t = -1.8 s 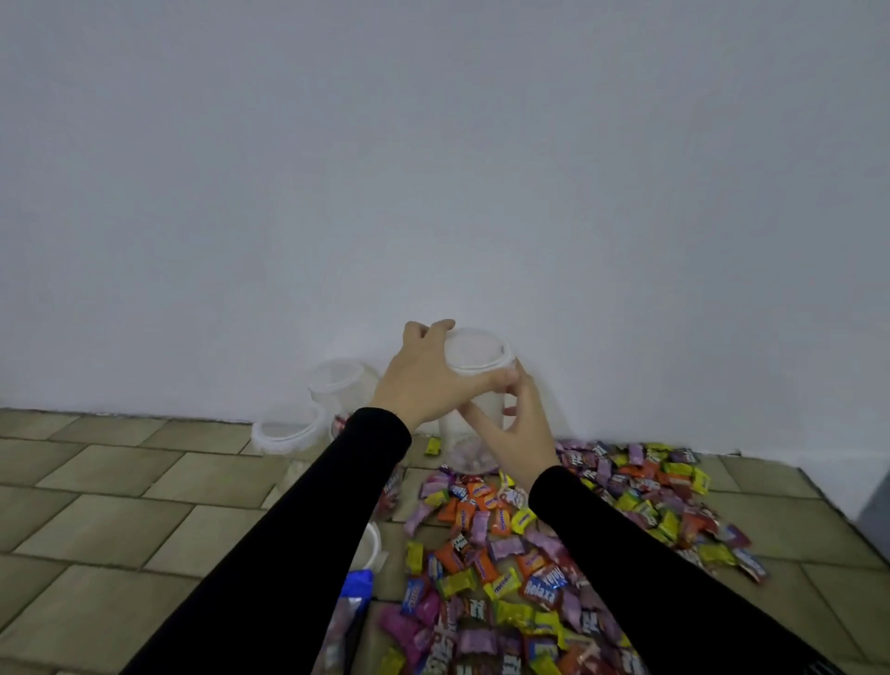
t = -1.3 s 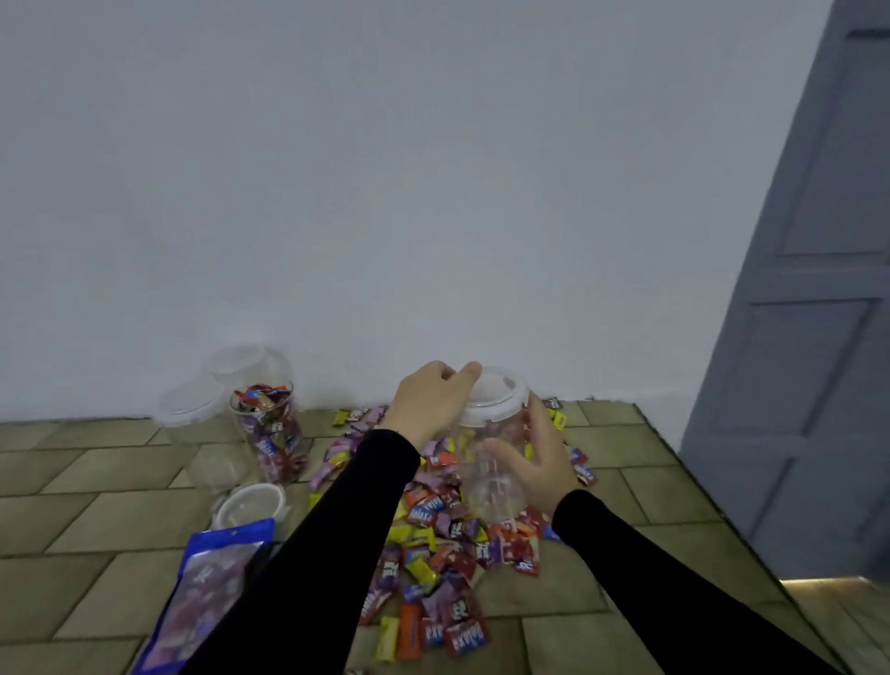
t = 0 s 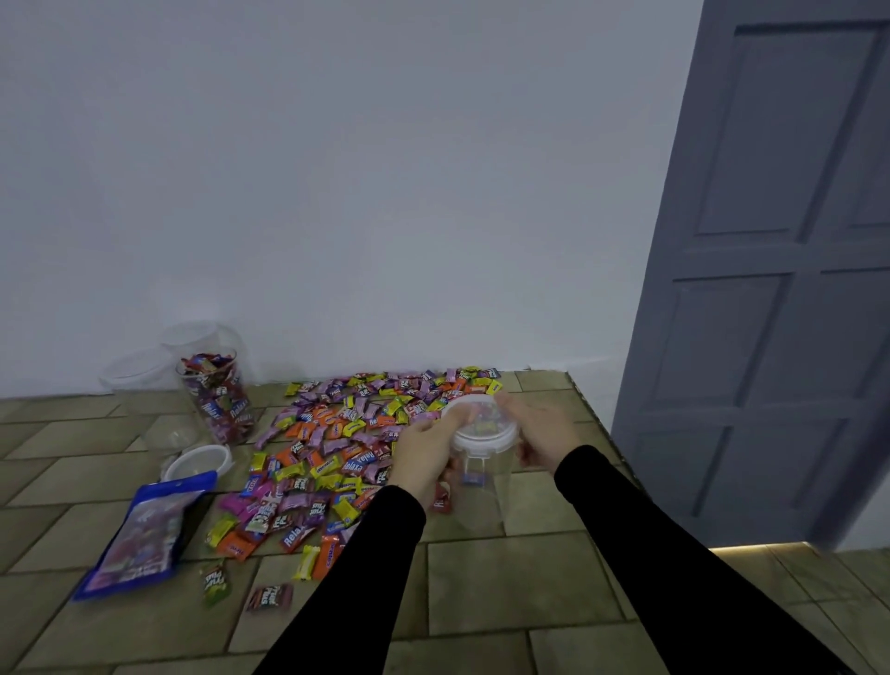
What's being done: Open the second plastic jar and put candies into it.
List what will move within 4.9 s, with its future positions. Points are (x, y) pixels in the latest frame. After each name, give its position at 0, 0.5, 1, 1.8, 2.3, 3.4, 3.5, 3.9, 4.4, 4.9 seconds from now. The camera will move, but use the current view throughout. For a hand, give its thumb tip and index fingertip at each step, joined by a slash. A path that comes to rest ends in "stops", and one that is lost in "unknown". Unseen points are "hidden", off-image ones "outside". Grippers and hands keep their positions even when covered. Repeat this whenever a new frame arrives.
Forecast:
clear plastic jar: (480, 473) (479, 478) (484, 475) (478, 481) (478, 482) (477, 471) (478, 468) (488, 461) (498, 457) (498, 457)
round clear lid with white rim: (481, 423) (483, 422) (480, 417) (477, 430) (477, 432) (410, 485) (427, 495) (454, 536) (446, 551) (446, 551)
left hand: (468, 409)/(466, 429) (495, 435)/(475, 409) (483, 452)/(472, 401) (471, 401)/(462, 431) (463, 405)/(451, 421) (438, 466)/(435, 453) (434, 497)/(433, 487) (453, 564)/(455, 556) (440, 476)/(444, 480) (336, 470)/(319, 468)
right hand: (491, 392)/(502, 425) (497, 399)/(499, 408) (476, 389)/(489, 400) (479, 390)/(503, 404) (505, 368)/(481, 411) (456, 476)/(480, 418) (457, 471)/(482, 416) (463, 461)/(500, 410) (456, 387)/(482, 343) (339, 429)/(339, 415)

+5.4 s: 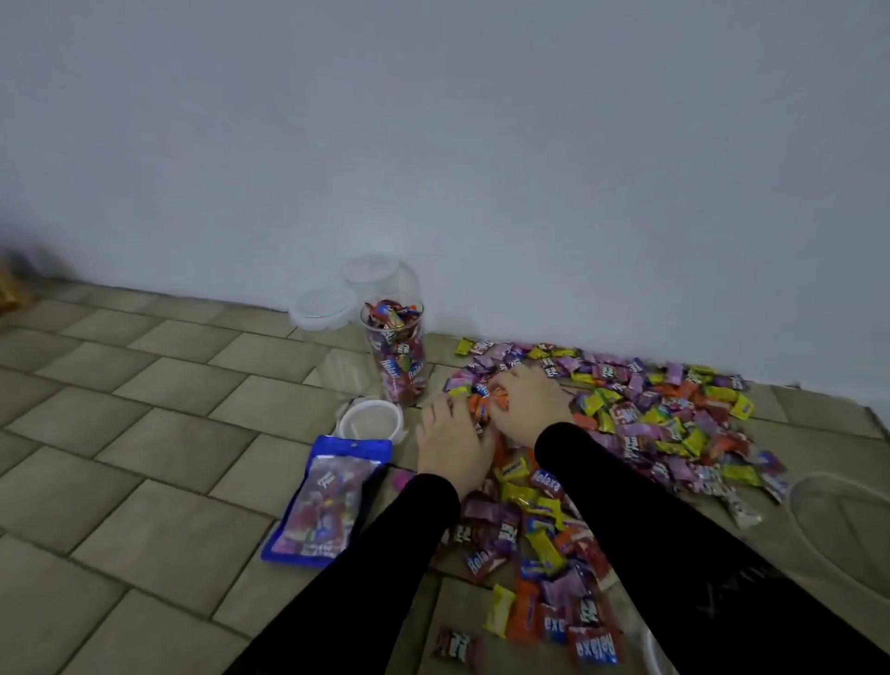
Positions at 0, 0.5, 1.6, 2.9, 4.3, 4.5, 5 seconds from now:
handful of wrapped candies: hidden hidden hidden (491, 393) (769, 396) (832, 424) (852, 453)
handful of wrapped candies: hidden hidden hidden (532, 367) outside outside outside
left hand: (491, 418)/(463, 400) (489, 386)/(468, 379) (519, 417)/(490, 387) (494, 386)/(498, 386) (789, 373)/(803, 369) (859, 408)/(872, 402) (883, 434)/(885, 443)
right hand: (490, 397)/(491, 386) (465, 359)/(458, 342) (506, 373)/(521, 353) (520, 359)/(531, 371) outside outside outside

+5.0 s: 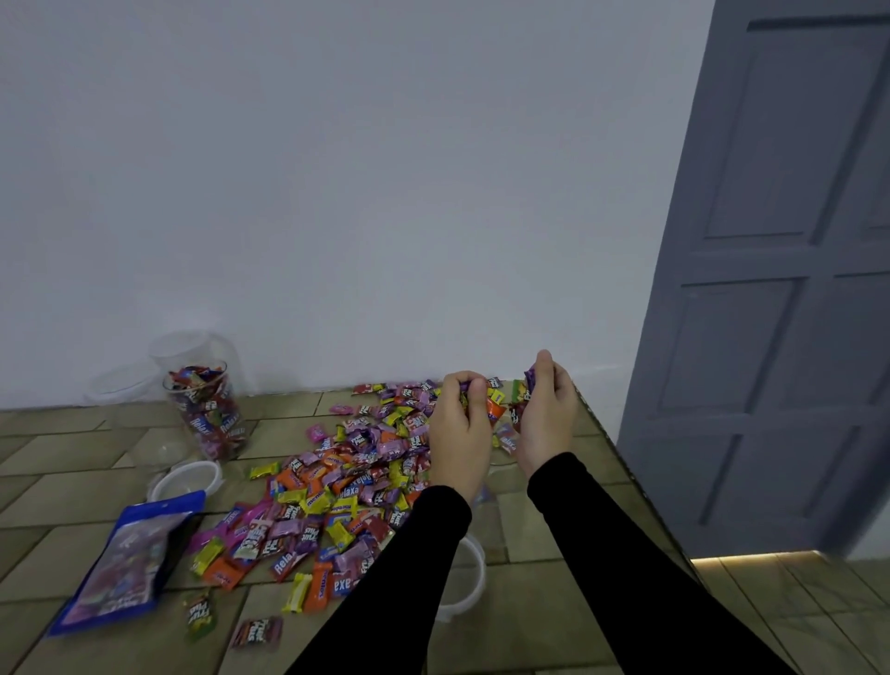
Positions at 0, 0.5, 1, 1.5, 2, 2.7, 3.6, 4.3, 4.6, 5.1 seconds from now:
handful of wrapped candies: hidden hidden hidden hidden hidden hidden hidden hidden (272, 487) (285, 453)
left hand: (478, 377)/(484, 383) (477, 390)/(491, 392) (442, 396)/(492, 403) (438, 398)/(495, 409) (439, 399)/(490, 405) (398, 426)/(417, 419) (247, 532)/(237, 510) (238, 506)/(238, 516) (242, 500)/(236, 509) (248, 486)/(239, 514)
right hand: (545, 353)/(528, 369) (537, 354)/(523, 374) (528, 354)/(517, 375) (510, 371)/(508, 388) (492, 396)/(493, 379) (438, 372)/(436, 369) (269, 572)/(281, 547) (238, 487)/(251, 486) (259, 473)/(273, 482) (268, 442)/(280, 469)

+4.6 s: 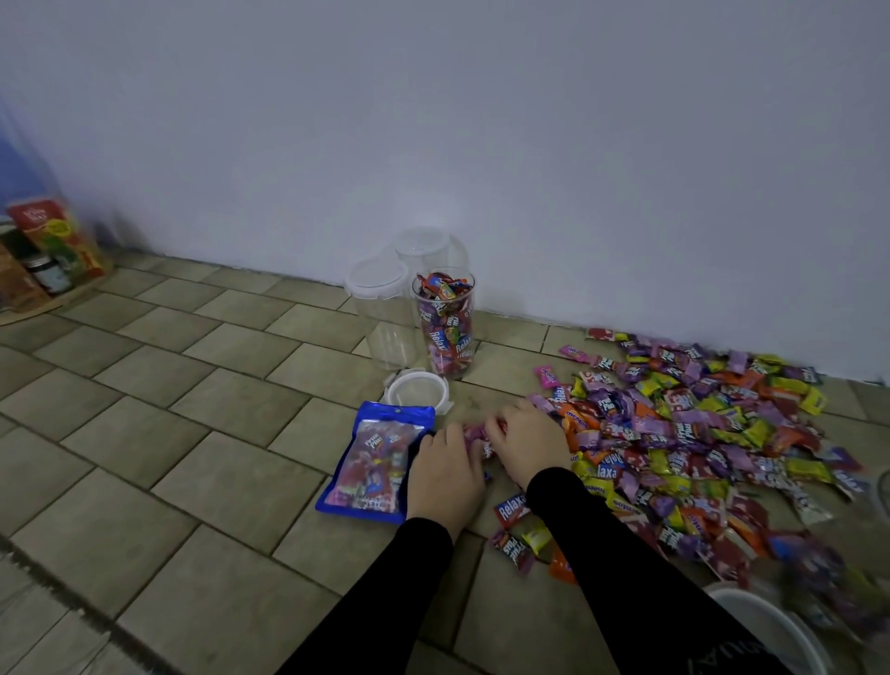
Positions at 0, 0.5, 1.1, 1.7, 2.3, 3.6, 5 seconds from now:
clear plastic jar: (848, 571) (848, 571) (848, 571) (848, 571) (848, 571) (848, 571) outside
handful of wrapped candies: (470, 438) (475, 443) (542, 417) (697, 400) outside hidden hidden
handful of wrapped candies: (501, 426) (534, 403) (655, 385) outside outside outside outside
left hand: (476, 435)/(465, 439) (484, 422)/(471, 449) (543, 399)/(540, 450) (685, 368)/(686, 435) outside outside (869, 451)/outside
right hand: (492, 409)/(499, 419) (514, 382)/(529, 421) (678, 344)/(660, 399) outside outside outside outside

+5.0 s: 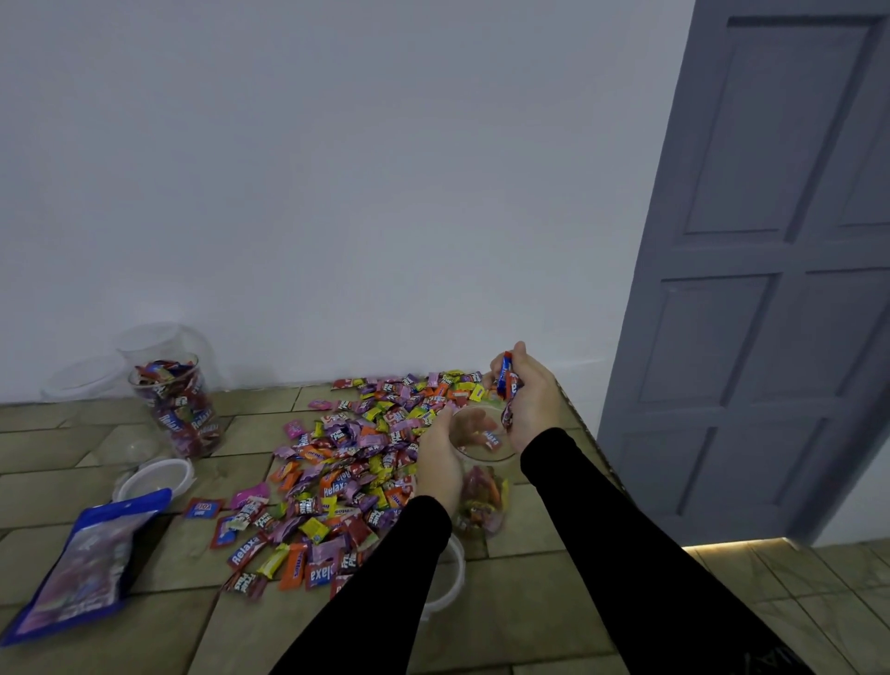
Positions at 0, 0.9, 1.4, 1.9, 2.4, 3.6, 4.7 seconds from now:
handful of wrapped candies: hidden hidden hidden hidden hidden (331, 419) (515, 363)
left hand: (444, 406)/(489, 417) (445, 404)/(483, 413) (401, 400)/(434, 412) (269, 490)/(261, 470) (256, 501)/(241, 479) (266, 454)/(268, 454) (463, 400)/(467, 390)
right hand: (520, 341)/(490, 371) (467, 364)/(471, 383) (406, 367)/(410, 382) (280, 495)/(286, 482) (273, 505)/(281, 477) (308, 403)/(307, 406) (500, 339)/(494, 345)

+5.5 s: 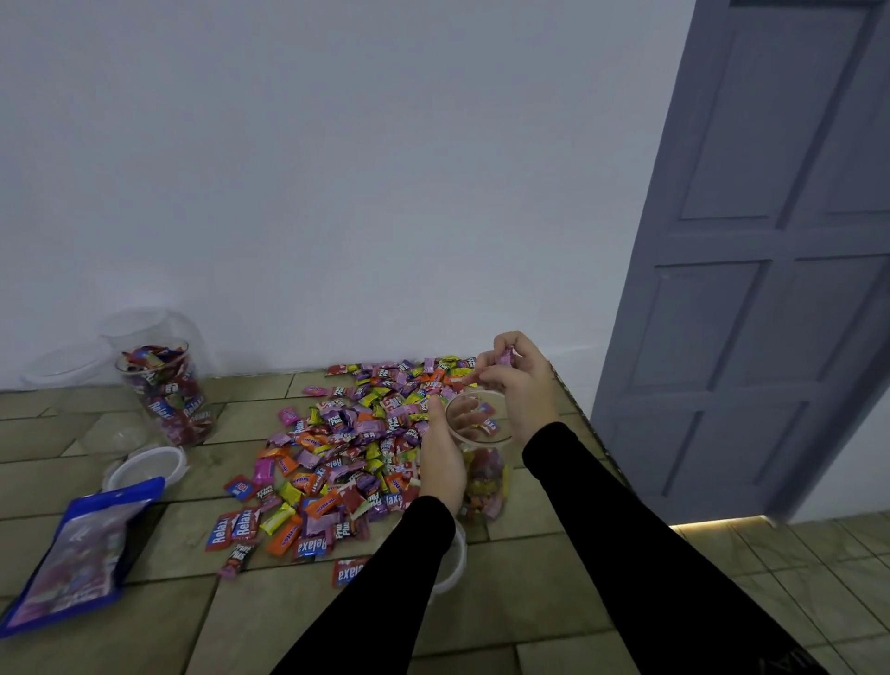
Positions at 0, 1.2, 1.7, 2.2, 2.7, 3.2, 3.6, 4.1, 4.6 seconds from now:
handful of wrapped candies: hidden hidden hidden (272, 470) (266, 424) (352, 374) (423, 356) (440, 358) (467, 370)
handful of wrapped candies: hidden hidden hidden (322, 472) (328, 422) (420, 337) (521, 341) (517, 348) (519, 351)
left hand: (434, 390)/(486, 405) (282, 486)/(271, 464) (286, 493)/(275, 468) (284, 473)/(274, 474) (277, 422)/(276, 455) (362, 348)/(377, 383) (434, 332)/(447, 372) (453, 337)/(465, 360) (466, 354)/(480, 367)
right hand: (485, 379)/(493, 361) (306, 506)/(302, 483) (300, 496)/(322, 490) (308, 458)/(326, 470) (316, 405)/(325, 430) (413, 311)/(423, 350) (528, 314)/(520, 349) (523, 325)/(520, 358) (524, 326)/(518, 358)

